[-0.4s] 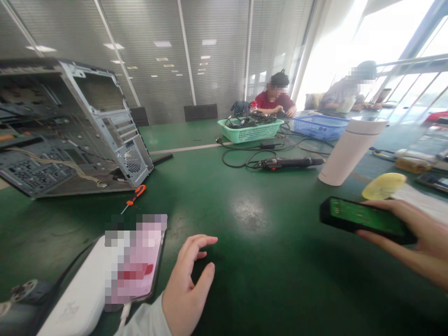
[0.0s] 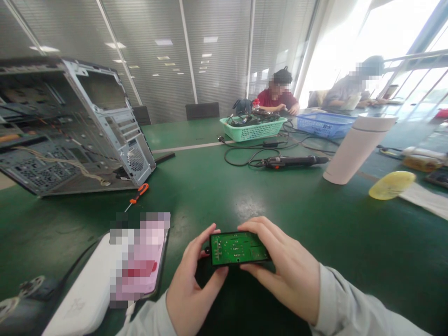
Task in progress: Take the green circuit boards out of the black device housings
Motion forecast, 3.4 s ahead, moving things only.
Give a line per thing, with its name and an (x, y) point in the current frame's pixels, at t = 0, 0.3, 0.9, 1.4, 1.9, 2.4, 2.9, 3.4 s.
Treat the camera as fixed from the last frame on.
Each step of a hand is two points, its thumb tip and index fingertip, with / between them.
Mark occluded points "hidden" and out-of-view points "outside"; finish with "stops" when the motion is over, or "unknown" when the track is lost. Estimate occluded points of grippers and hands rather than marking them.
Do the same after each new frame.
green circuit board with small display: (239, 247) (239, 247) (243, 244) (246, 242) (245, 253) (244, 258) (243, 265) (220, 239)
black device housing: (238, 252) (237, 250) (258, 249) (247, 243) (247, 254) (250, 252) (243, 240) (260, 231)
left hand: (219, 262)/(213, 228) (222, 261)/(218, 232) (204, 246)/(218, 243) (214, 254)/(215, 232) (220, 263)/(221, 249) (220, 266)/(222, 255) (226, 271)/(228, 252) (208, 251)/(217, 246)
right hand: (250, 257)/(241, 232) (248, 262)/(241, 242) (252, 227)/(250, 257) (254, 253)/(245, 233) (254, 260)/(243, 236) (248, 264)/(241, 241) (252, 264)/(238, 240) (257, 239)/(253, 214)

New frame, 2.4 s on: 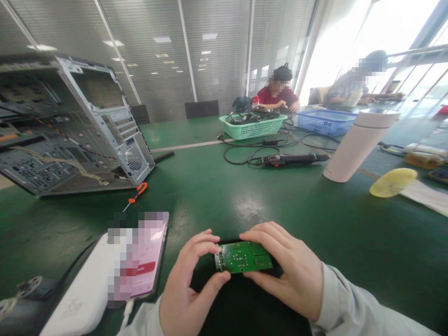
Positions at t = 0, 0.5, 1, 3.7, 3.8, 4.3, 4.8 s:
green circuit board with small display: (243, 258) (242, 265) (219, 238) (223, 247) (226, 256) (227, 268) (232, 276)
black device housing: (246, 254) (238, 241) (258, 231) (439, 227) stops
left hand: (218, 265)/(220, 255) (224, 270)/(227, 252) (206, 251)/(216, 245) (226, 263)/(215, 243) (229, 270)/(222, 251) (234, 279)/(228, 257) (211, 263)/(220, 243)
right hand: (246, 264)/(240, 240) (250, 264)/(237, 239) (256, 239)/(252, 213) unknown

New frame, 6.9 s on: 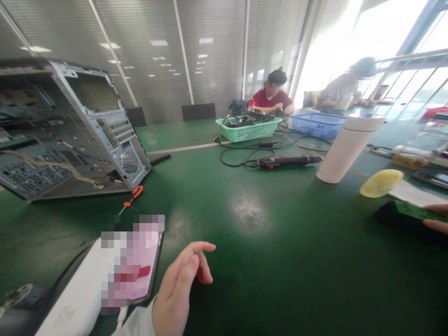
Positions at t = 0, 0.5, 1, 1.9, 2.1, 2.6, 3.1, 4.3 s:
green circuit board with small display: hidden hidden (322, 224) hidden hidden (237, 246) (236, 252) (217, 241)
black device housing: (410, 222) (357, 226) (323, 229) (267, 240) (255, 242) (238, 249) (237, 257) (252, 246)
left hand: (195, 251)/(212, 249) (196, 251)/(212, 250) (211, 260)/(215, 247) (196, 251)/(215, 246) (195, 250)/(215, 242) (209, 258)/(211, 238) (215, 265)/(217, 251) (207, 257)/(203, 241)

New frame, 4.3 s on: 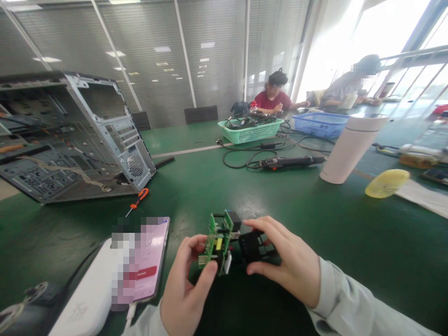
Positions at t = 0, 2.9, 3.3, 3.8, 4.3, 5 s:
green circuit board with small display: (221, 242) (214, 249) (222, 268) (235, 254) (246, 240) (287, 231)
black device housing: (255, 246) hidden (419, 224) stops
left hand: (211, 258)/(207, 241) (221, 257)/(212, 244) (225, 274)/(224, 256) (223, 281)/(206, 233) (205, 252)/(213, 238) (205, 249)/(213, 243)
right hand: (245, 265)/(244, 225) (363, 223)/(361, 194) (225, 271)/(219, 240) (241, 236)/(240, 254) (244, 225)/(236, 244) (296, 231)/(284, 220)

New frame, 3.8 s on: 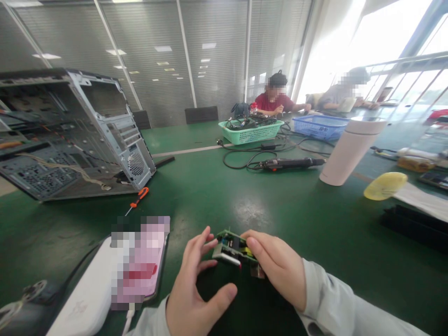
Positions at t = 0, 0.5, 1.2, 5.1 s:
green circuit board with small display: (237, 253) (247, 240) (287, 232) (368, 204)
black device housing: (417, 225) (417, 225) (417, 225) (368, 214)
left hand: (224, 280)/(208, 232) (206, 251)/(214, 237) (206, 249)/(214, 242) (205, 249)/(210, 239)
right hand: (243, 235)/(241, 254) (246, 225)/(237, 244) (297, 231)/(284, 221) (350, 216)/(345, 200)

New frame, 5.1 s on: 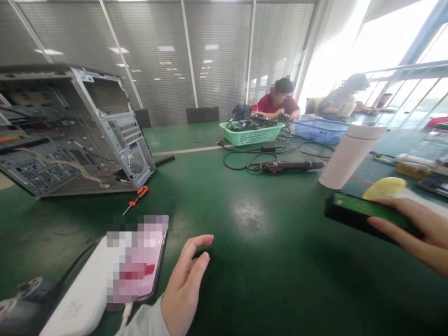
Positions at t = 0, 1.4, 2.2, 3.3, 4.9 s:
green circuit board with small display: (367, 208) hidden (238, 254) (233, 255) (206, 228)
black device housing: (367, 218) (241, 230) (238, 258) (252, 233) (352, 222)
left hand: (204, 249)/(209, 240) (196, 246)/(200, 225) (217, 263)/(218, 251) (215, 258)/(224, 248) (206, 239)/(204, 235)
right hand: (350, 219)/(345, 204) (246, 220)/(238, 231) (239, 269)/(234, 234) (254, 242)/(243, 218) (352, 226)/(349, 211)

